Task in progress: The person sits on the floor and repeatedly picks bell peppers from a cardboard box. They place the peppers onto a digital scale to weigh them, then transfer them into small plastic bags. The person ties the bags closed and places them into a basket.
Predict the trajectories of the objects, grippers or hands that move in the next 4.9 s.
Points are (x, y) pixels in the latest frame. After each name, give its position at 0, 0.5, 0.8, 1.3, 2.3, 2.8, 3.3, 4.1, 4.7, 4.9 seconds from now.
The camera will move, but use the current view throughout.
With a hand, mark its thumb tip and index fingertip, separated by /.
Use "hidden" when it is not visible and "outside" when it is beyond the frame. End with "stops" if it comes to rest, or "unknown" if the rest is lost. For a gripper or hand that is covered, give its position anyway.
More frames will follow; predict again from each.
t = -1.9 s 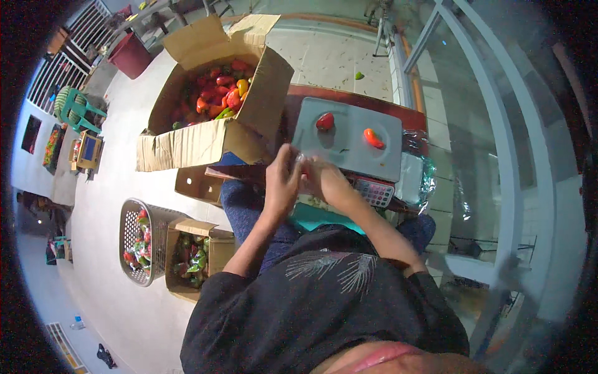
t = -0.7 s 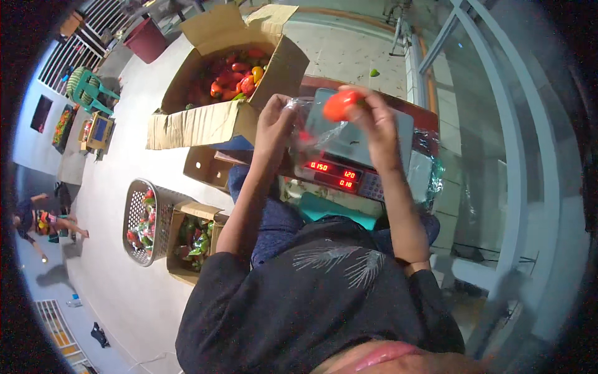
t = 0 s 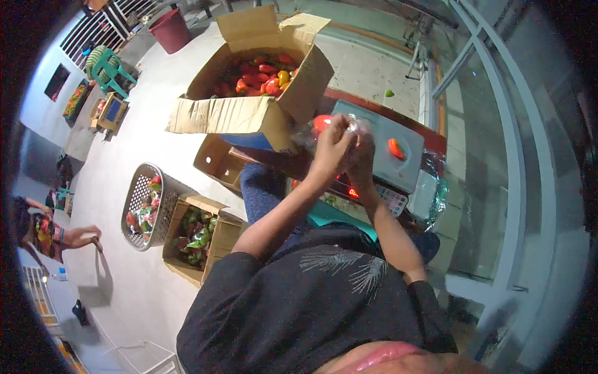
clear plastic bag: (322, 134) (352, 144) (351, 125) (358, 134) (359, 149) (360, 161) (377, 187) (384, 165) (386, 166) (380, 159)
red bell pepper: (321, 124) (352, 143) (346, 127) (354, 132) hidden hidden (365, 189) (350, 178) hidden hidden
orange-red bell pepper: (395, 149) (395, 149) (402, 140) (383, 110) (371, 150) (365, 166) (375, 195) (378, 189) hidden hidden
long green pepper: hidden (347, 158) (345, 141) (356, 150) (353, 166) (352, 170) (374, 205) (368, 198) stops
left hand: (354, 128)/(352, 126) (341, 105)/(342, 108) (345, 89)/(345, 92) (358, 93)/(358, 96) (376, 110)/(371, 109) (379, 111)/(374, 109) (380, 170)/(377, 158) (353, 92)/(351, 83) (377, 180)/(381, 181) (369, 171)/(376, 175)
right hand: (345, 136)/(350, 127) (387, 146)/(390, 131) (396, 143)/(399, 131) (374, 113)/(383, 102) (369, 147)/(373, 137) (365, 154)/(367, 148) (400, 149)/(404, 140) (384, 162)/(369, 164) (504, 146)/(487, 136) (429, 179)/(443, 150)

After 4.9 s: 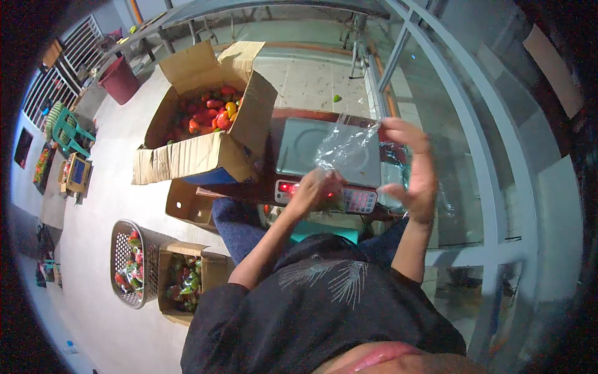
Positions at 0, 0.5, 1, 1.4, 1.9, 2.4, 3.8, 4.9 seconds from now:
clear plastic bag: (338, 164) (339, 165) (338, 168) (342, 170) (347, 183) (330, 162) (308, 172) (334, 165)
long green pepper: (336, 202) (329, 201) (324, 197) (327, 198) hidden hidden hidden (338, 155)
left hand: (330, 177)/(338, 179) (322, 183)/(328, 171) (323, 184)/(320, 172) (327, 185)/(325, 173) (331, 201)/(335, 184) (327, 181)/(329, 172) (315, 177)/(320, 165) (332, 160)/(328, 157)
right hand: (383, 169)/(390, 138) (420, 135)/(414, 131) (374, 125)/(364, 104) (399, 135)/(387, 119) (345, 140)/(344, 128) (328, 161)/(323, 154) (392, 190)/(394, 192) (356, 180)/(357, 173)

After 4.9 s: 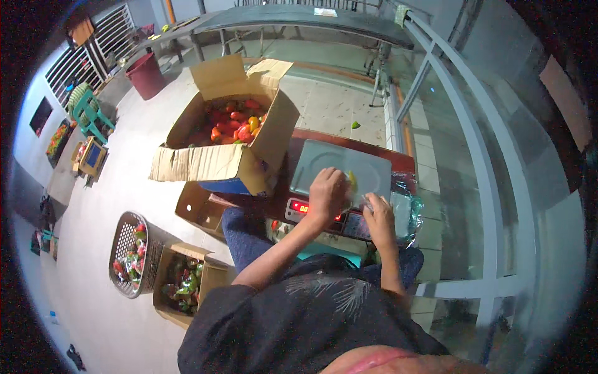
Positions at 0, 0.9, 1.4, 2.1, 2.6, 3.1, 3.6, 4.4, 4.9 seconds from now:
clear plastic bag: (346, 190) (347, 196) (343, 197) (357, 234) (388, 231) (359, 205) (380, 266) (381, 203) (368, 209)
red bell pepper: hidden hidden hidden (346, 241) (381, 246) (375, 255) (368, 266) hidden hidden
orange-red bell pepper: hidden hidden hidden hidden (387, 213) (391, 244) (394, 280) hidden hidden
long green pepper: (350, 180) (353, 187) (345, 185) (366, 240) (406, 222) (380, 245) (349, 270) (395, 211) hidden
left hand: (345, 185)/(341, 182) (345, 190)/(341, 188) (343, 190)/(337, 189) (363, 220)/(359, 216) (384, 202)/(379, 203) (357, 197)/(350, 193) (390, 235)/(386, 229) (364, 190)/(356, 195) (372, 197)/(363, 201)
right hand: (365, 207)/(367, 199) (358, 208)/(354, 215) (349, 202)/(350, 196) (390, 217)/(390, 219) (385, 209)/(377, 202) (360, 214)/(354, 221) (400, 224)/(391, 225) (361, 214)/(353, 214) (372, 206)/(376, 206)

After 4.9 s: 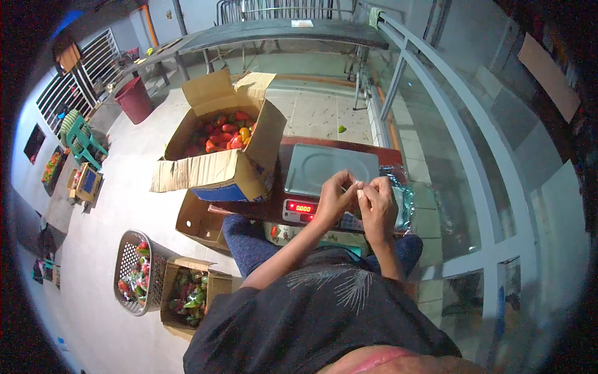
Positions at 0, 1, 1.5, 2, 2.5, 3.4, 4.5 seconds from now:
clear plastic bag: (360, 194) (357, 191) (359, 194) (358, 207) (364, 208) (363, 211) (354, 205)
long green pepper: hidden hidden (369, 208) (358, 217) (360, 219) (362, 223) (353, 210)
left hand: (362, 183)/(354, 189) (372, 211)/(367, 187) (374, 215)/(373, 189) (354, 200)/(355, 187) (357, 199)/(355, 191) (358, 194)/(355, 187) (351, 198)/(349, 191)
right hand: (363, 191)/(366, 191) (376, 187)/(375, 180) (376, 192)/(378, 183) (364, 197)/(367, 193) (367, 196)/(375, 185) (367, 196)/(373, 185) (361, 193)/(359, 186)

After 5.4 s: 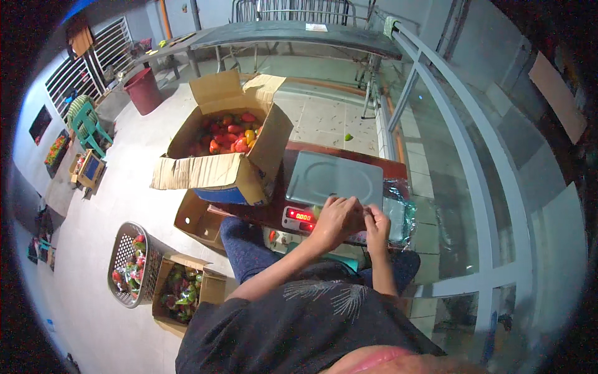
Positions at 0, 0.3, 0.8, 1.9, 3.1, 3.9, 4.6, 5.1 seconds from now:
clear plastic bag: (353, 220) (359, 222) (363, 230) (368, 238) (363, 237) (358, 234) (358, 236) (351, 234)
left hand: (357, 221)/(355, 208) (367, 220)/(366, 209) (364, 222)/(364, 210) (372, 233)/(372, 217) (365, 226)/(363, 216) (360, 232)/(360, 219) (362, 232)/(362, 219) (358, 229)/(356, 218)
right hand: (363, 213)/(360, 209) (380, 212)/(377, 213) (377, 213)/(376, 217) (383, 221)/(380, 222) (378, 215)/(376, 223) (371, 218)/(373, 221) (371, 225)/(374, 220) (365, 223)/(367, 216)

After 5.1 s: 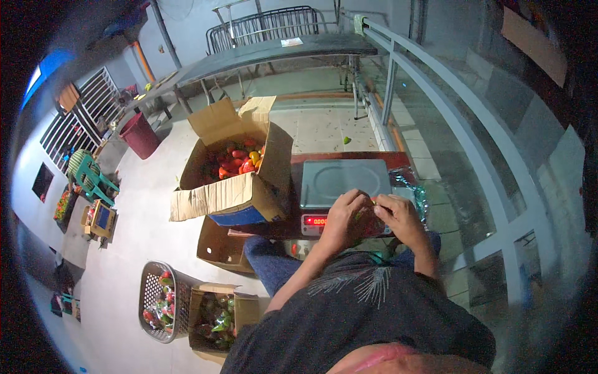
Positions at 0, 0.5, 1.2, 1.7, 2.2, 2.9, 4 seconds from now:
clear plastic bag: (366, 223) (370, 224) (370, 227) (364, 229) (298, 220) (162, 294) hidden
left hand: (372, 216)/(368, 206) (372, 221)/(368, 205) (374, 221)/(369, 210) (365, 227)/(362, 215) (289, 220)/(285, 205) (155, 294)/(158, 294) (246, 257)/(243, 248)
right hand: (377, 209)/(377, 203) (378, 209)/(387, 208) (379, 213)/(383, 210) (373, 215)/(372, 209) (368, 214)/(372, 220) (361, 214)/(366, 219) (425, 204)/(433, 201)

